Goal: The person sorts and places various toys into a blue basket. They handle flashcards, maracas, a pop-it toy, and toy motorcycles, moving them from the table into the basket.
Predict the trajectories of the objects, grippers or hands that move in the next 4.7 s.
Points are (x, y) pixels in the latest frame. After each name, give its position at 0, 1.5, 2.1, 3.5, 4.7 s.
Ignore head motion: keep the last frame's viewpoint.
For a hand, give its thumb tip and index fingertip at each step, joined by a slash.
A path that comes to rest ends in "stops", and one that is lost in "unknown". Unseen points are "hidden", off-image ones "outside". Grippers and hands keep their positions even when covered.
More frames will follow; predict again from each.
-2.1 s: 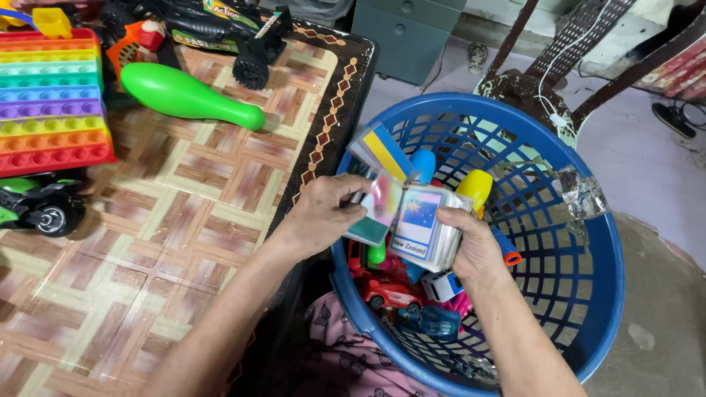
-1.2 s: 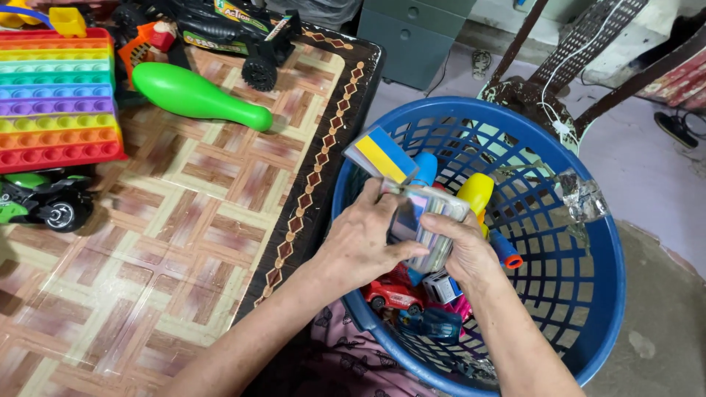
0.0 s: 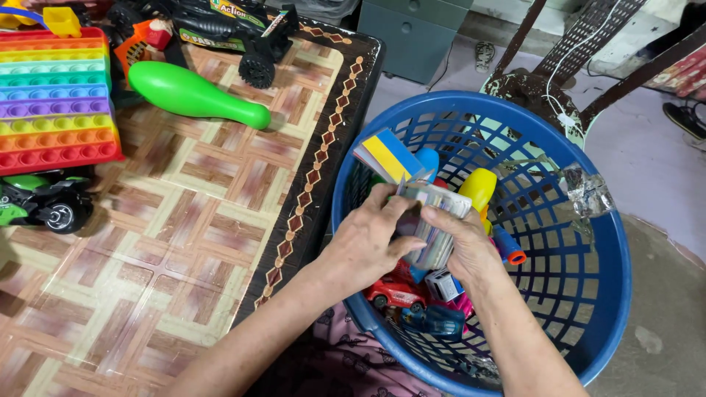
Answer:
ring-bound flashcards: (417, 207) (413, 215) (413, 216) (432, 218) (433, 220)
left hand: (420, 244)/(410, 200) (390, 227)/(393, 207) (402, 233)/(385, 199) (386, 238)/(379, 229) (386, 244)/(381, 237)
right hand: (429, 212)/(424, 191) (451, 209)/(428, 193) (436, 215)/(422, 196) (465, 222)/(448, 194) (474, 234)/(450, 201)

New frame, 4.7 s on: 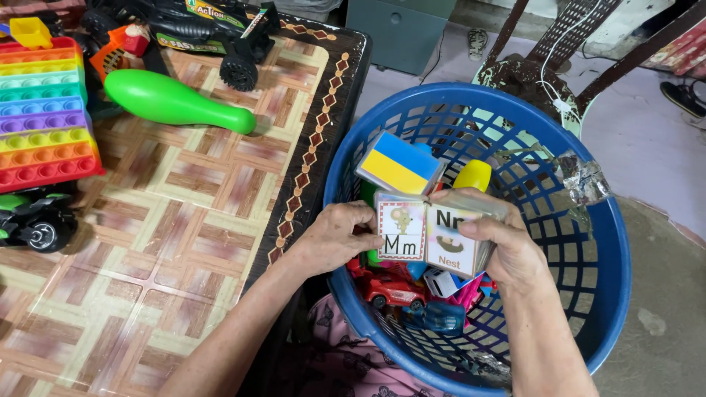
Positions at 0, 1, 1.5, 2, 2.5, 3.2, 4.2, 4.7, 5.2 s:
ring-bound flashcards: (425, 216) (424, 215) (422, 212) (422, 214) (421, 213) (402, 218) (421, 205) (412, 208) (404, 222)
left hand: (379, 243)/(374, 236) (385, 229)/(375, 216) (375, 224)/(372, 226) (384, 230)/(381, 231) (414, 238)/(415, 219) (432, 272)/(401, 223) (383, 219)/(403, 199) (423, 239)/(412, 213) (413, 252)/(398, 205)
right hand: (466, 230)/(441, 196) (479, 194)/(443, 191) (467, 192)/(440, 190) (463, 193)/(439, 189) (469, 188)/(444, 186) (440, 203)/(417, 201) (496, 185)/(444, 185) (476, 189)/(433, 191) (439, 197)/(412, 201)

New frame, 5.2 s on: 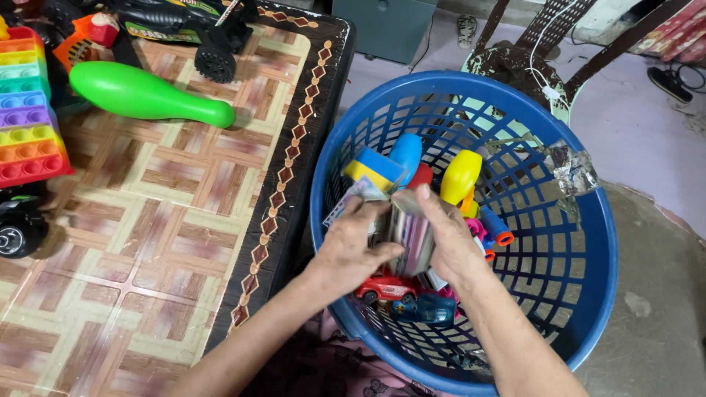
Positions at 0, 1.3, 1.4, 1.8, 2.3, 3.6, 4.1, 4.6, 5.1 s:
ring-bound flashcards: (393, 218) (399, 225) (401, 224) (407, 222) (406, 222) (397, 226) (407, 225) (407, 224) (401, 228)
left hand: (401, 248)/(387, 201) (396, 245)/(384, 202) (388, 241)/(388, 208) (366, 231)/(384, 201) (370, 233)/(386, 199) (408, 253)/(386, 214) (377, 231)/(387, 213) (375, 229)/(383, 210) (406, 247)/(388, 214)
right hand: (427, 193)/(401, 196) (419, 201)/(406, 200) (432, 193)/(416, 191) (447, 180)/(437, 184) (447, 181)/(436, 185) (404, 201)/(397, 205) (444, 181)/(426, 189) (445, 180)/(428, 188) (414, 195)/(404, 201)

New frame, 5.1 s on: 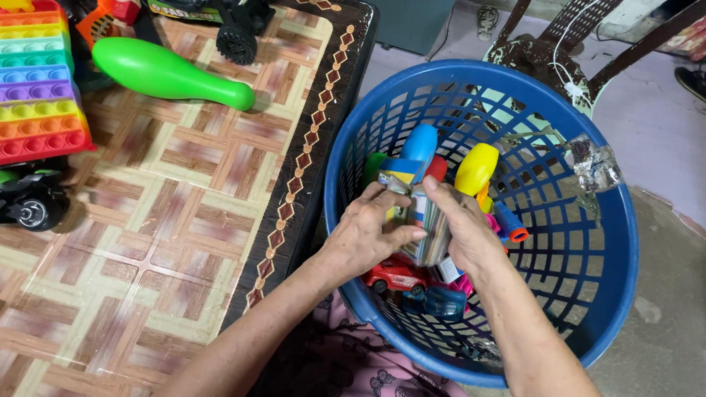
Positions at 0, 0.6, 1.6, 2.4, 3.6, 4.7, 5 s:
ring-bound flashcards: (418, 216) (430, 213) (415, 208) (492, 186) (429, 235) (430, 222) (426, 215)
left hand: (423, 235)/(406, 202) (395, 211)/(402, 197) (403, 219)/(408, 171) (406, 222)/(407, 183) (400, 202)/(402, 211) (388, 188)/(394, 201) (383, 184)/(390, 197)
right hand: (433, 183)/(421, 190) (470, 166)/(448, 176) (424, 214)/(421, 187) (509, 180)/(508, 169) (449, 217)/(434, 200) (474, 199)/(445, 183) (462, 198)/(430, 176)

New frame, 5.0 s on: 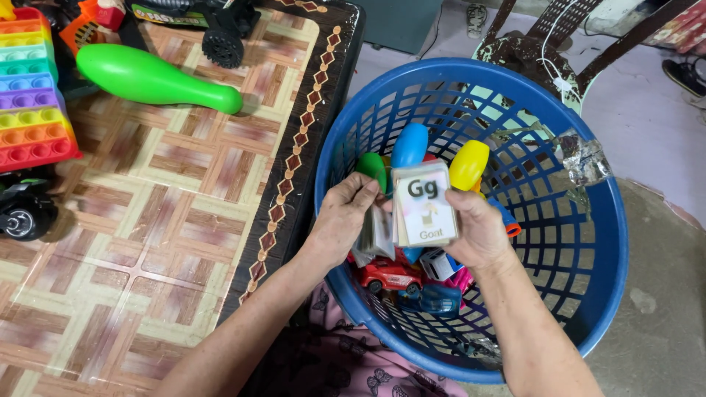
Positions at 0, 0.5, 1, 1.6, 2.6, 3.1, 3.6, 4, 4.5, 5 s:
ring-bound flashcards: (415, 212) (377, 222) (328, 249) (310, 263) (388, 257) (433, 242) (463, 232) (425, 247) stops
left hand: (374, 183)/(381, 195) (366, 180)/(372, 184) (375, 182)/(381, 181) (376, 175)/(382, 175) (418, 207)/(429, 213) (420, 215)/(426, 203) (417, 212)/(424, 197) (417, 211)/(421, 190) (414, 208)/(418, 187) (411, 204)/(409, 177)
right hand: (451, 194)/(420, 174) (376, 270)/(388, 177) (365, 275)/(381, 181) (357, 285)/(379, 180) (456, 225)/(447, 207) unknown

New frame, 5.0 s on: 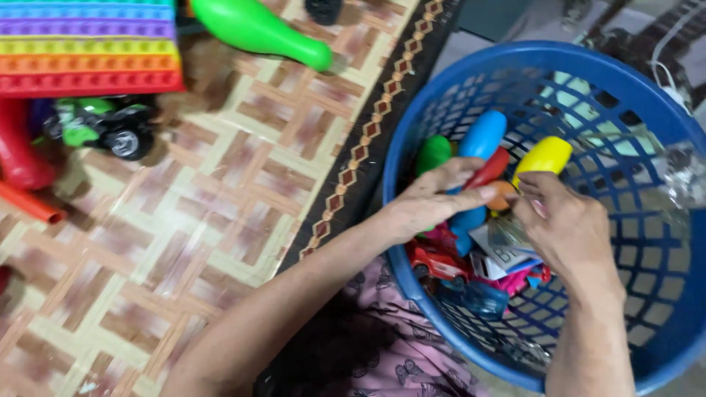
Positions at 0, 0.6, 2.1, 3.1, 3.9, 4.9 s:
green plastic bowling pin: (256, 30) (256, 30) (256, 30) (256, 30) (256, 30) (317, 145)
left hand: (490, 194)/(486, 166) (492, 191)/(484, 159) (301, 148)/(287, 123) (292, 147)/(282, 124) (281, 135)/(270, 117) (303, 183)/(269, 120)
right hand: (518, 200)/(526, 180) (502, 200)/(513, 176) (296, 169)/(287, 137) (276, 158)/(278, 136) (289, 70)/(279, 28) (329, 164)/(319, 129)

